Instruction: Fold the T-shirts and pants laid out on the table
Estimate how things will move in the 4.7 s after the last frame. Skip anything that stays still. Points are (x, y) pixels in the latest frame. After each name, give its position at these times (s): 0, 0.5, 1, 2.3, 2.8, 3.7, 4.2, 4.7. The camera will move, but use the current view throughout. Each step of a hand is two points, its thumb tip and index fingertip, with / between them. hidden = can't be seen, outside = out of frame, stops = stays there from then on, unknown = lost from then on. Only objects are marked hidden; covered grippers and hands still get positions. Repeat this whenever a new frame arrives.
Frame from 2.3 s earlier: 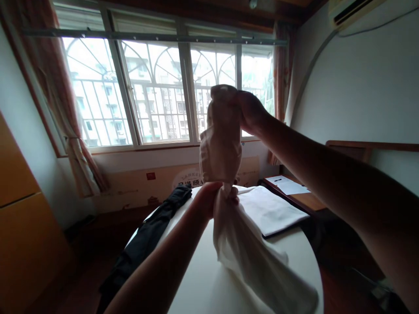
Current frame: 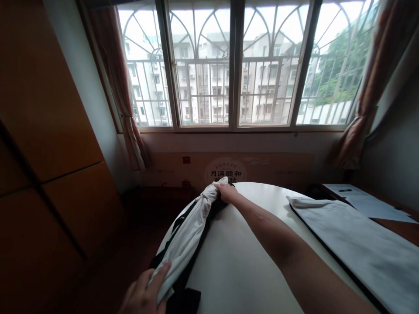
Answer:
white T-shirt: (360, 244) (360, 244) (360, 244) (265, 288) (264, 297) outside outside outside
right hand: (222, 196)/(214, 186) (263, 207)/(253, 192) (332, 243)/(337, 241) outside (328, 248)/(323, 221) (327, 287)/(324, 293) (318, 271)/(306, 250) (315, 275)/(307, 260)

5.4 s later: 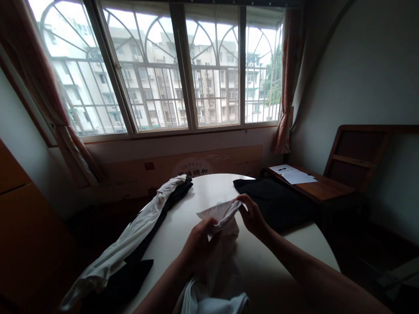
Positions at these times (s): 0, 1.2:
left hand: (216, 234)/(218, 233) (209, 232)/(207, 232)
right hand: (236, 204)/(234, 205) (229, 225)/(226, 224)

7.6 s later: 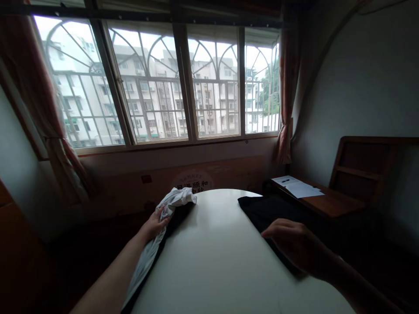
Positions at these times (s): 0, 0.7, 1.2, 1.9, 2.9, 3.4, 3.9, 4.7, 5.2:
white T-shirt: (154, 240) (115, 288) stops
black T-shirt with pink print: (278, 216) (299, 230) (243, 294) (241, 309) (238, 300) (218, 275) (222, 302) (228, 300) (227, 305)
left hand: (170, 217)/(166, 205) (200, 221)/(194, 208) (223, 260)/(221, 249) (205, 248)/(198, 265) (206, 254)/(206, 265) unknown
right hand: (270, 236)/(259, 236) (264, 214)/(269, 224) outside (269, 221)/(271, 226) (266, 244)/(262, 227) (294, 211)/(287, 205) (271, 242)/(256, 221) (263, 226)/(260, 225) (262, 226)/(258, 227)

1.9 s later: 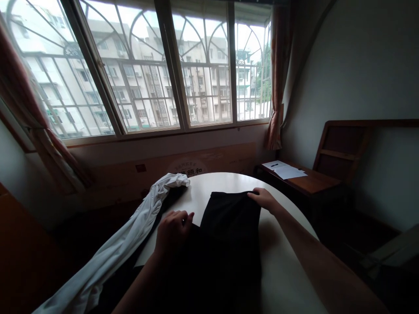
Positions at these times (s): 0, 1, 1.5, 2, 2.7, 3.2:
black T-shirt with pink print: (219, 253) (218, 249) (203, 234) (206, 251) (210, 248) (205, 246)
right hand: (248, 194)/(251, 198) (246, 213)/(244, 200) (267, 183)/(262, 180) (249, 210)/(238, 195) (241, 196)/(239, 196) (238, 194)/(236, 196)

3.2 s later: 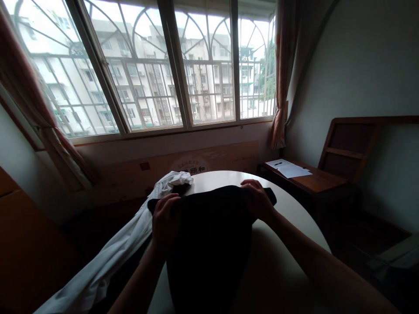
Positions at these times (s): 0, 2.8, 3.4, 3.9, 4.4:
black T-shirt with pink print: (209, 242) (218, 243) (217, 242) (127, 205) (133, 223)
right hand: (242, 192)/(239, 194) (257, 205)/(232, 198) (248, 198)/(241, 193) (178, 153)/(174, 146) unknown

